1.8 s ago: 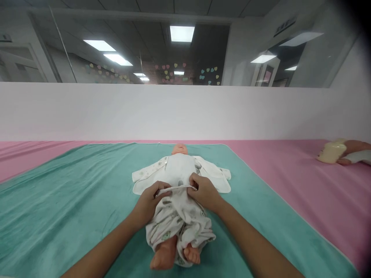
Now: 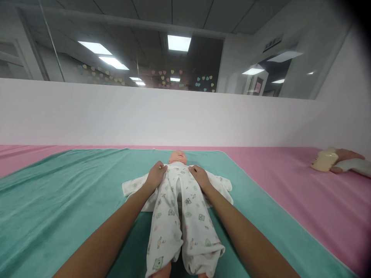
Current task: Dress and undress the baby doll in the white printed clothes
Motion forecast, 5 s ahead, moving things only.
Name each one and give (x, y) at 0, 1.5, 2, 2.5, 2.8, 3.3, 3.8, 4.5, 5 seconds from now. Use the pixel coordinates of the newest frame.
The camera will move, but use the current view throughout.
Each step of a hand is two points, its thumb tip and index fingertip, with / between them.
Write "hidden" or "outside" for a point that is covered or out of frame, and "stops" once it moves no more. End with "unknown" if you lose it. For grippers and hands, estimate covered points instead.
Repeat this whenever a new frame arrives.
baby doll: (179, 184) (179, 183) (179, 188) (180, 186) (178, 185) (179, 187) (179, 185) (181, 189) (182, 192)
white printed baby pants: (181, 215) (182, 219) (181, 226) (183, 224) (182, 217) (183, 223) (183, 219) (184, 217) (185, 222)
left hand: (167, 166)/(163, 170) (164, 185)/(166, 189) (163, 186)/(160, 186) (162, 180)/(165, 181) (160, 170)/(160, 177) (162, 175)/(164, 180) (164, 172)/(163, 177) (164, 186)/(164, 185) (158, 207)/(160, 207)
right hand: (190, 167)/(193, 174) (194, 183)/(198, 186) (194, 185)/(194, 185) (195, 177)/(197, 182) (195, 171)/(196, 179) (194, 173)/(195, 179) (193, 170)/(193, 173) (197, 181)/(194, 179) (201, 193)/(197, 196)

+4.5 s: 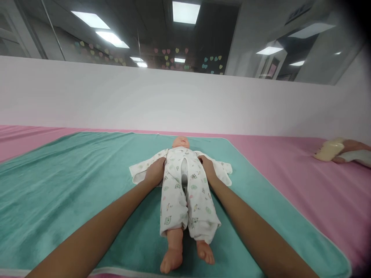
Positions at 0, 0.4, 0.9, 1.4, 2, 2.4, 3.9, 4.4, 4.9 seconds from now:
white printed baby pants: (186, 192) (187, 194) (187, 195) (187, 200) (187, 205) (187, 201) (185, 200) (183, 197) (179, 208)
left hand: (169, 165)/(168, 165) (164, 181)/(165, 181) (168, 247)/(169, 241) (177, 256)/(182, 242) outside/(167, 253) (178, 277)/(193, 268) (171, 186)/(174, 186) unknown
right hand: (199, 163)/(196, 161) (202, 171)/(199, 174) (187, 228)/(185, 229) (191, 264)/(188, 262) outside (221, 265)/(216, 253) (193, 192)/(190, 188) (198, 198)/(193, 201) (198, 203)/(194, 206)

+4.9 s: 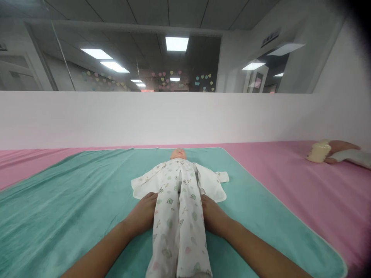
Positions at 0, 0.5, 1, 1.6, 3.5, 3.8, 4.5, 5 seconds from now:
left hand: (164, 209)/(164, 211) (147, 205)/(155, 206) (136, 188)/(134, 192) (136, 191)/(139, 189) (177, 160)/(174, 163) (175, 159)/(173, 161) (177, 157)/(176, 160) (178, 155)/(174, 161)
right hand: (196, 212)/(192, 215) (225, 214)/(215, 217) (213, 187)/(218, 190) (170, 196)/(175, 198) (178, 162)/(182, 165) (182, 157)/(182, 162) (179, 156)/(181, 161) (175, 161)/(178, 163)

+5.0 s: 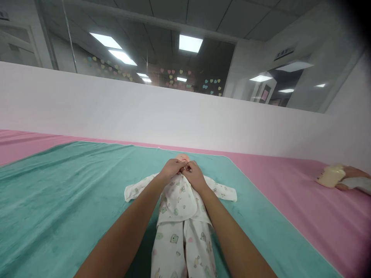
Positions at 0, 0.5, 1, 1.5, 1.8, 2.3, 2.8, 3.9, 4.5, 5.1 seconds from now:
left hand: (188, 163)/(183, 169) (185, 168)/(184, 169) (185, 165)/(183, 165) (186, 166)/(182, 165) (184, 169)/(185, 164) (185, 167)/(187, 165) (186, 166)/(184, 165) (184, 168)/(186, 166) (184, 166)/(185, 167) (181, 172)/(183, 174)
right hand: (183, 169)/(186, 171) (189, 174)/(185, 171) (189, 173)/(184, 172) (190, 173)/(184, 167) (189, 173)/(183, 169) (189, 173)/(184, 169) (189, 173)/(183, 169) (188, 173)/(184, 170) (188, 173)/(185, 166) (182, 179)/(187, 179)

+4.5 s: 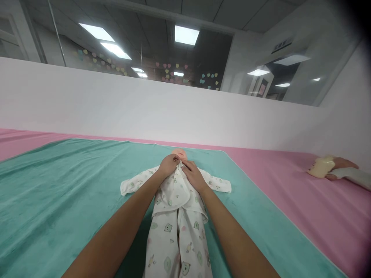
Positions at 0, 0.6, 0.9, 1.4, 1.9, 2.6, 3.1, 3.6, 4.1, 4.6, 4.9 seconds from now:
left hand: (179, 161)/(181, 161) (176, 166)/(177, 168) (179, 170)/(178, 169) (183, 166)/(182, 169) (182, 166)/(182, 168) (183, 165)/(181, 168) (182, 167)/(181, 170) (185, 167)/(177, 172) (179, 168)/(178, 171) (181, 167)/(181, 167) (182, 167)/(182, 164)
right hand: (183, 167)/(180, 161) (177, 173)/(182, 173) (181, 169)/(183, 172) (187, 166)/(188, 170) (184, 167)/(183, 171) (185, 167)/(186, 170) (182, 171)/(184, 171) (184, 172)/(183, 172) (185, 172)/(187, 170) (185, 168)/(185, 165) (185, 169)/(185, 165)

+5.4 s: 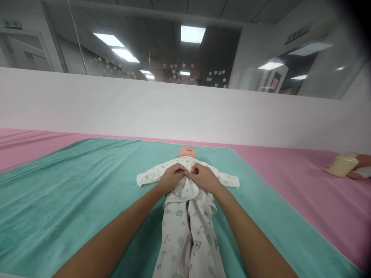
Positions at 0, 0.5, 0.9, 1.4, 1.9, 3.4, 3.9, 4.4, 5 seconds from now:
right hand: (188, 174)/(195, 176) (192, 174)/(198, 178) (195, 172)/(197, 175) (199, 174)/(196, 172) (197, 172)/(195, 171) (193, 180)/(193, 174) (193, 180)/(193, 174) (195, 173)/(194, 173) (196, 182)/(195, 175)

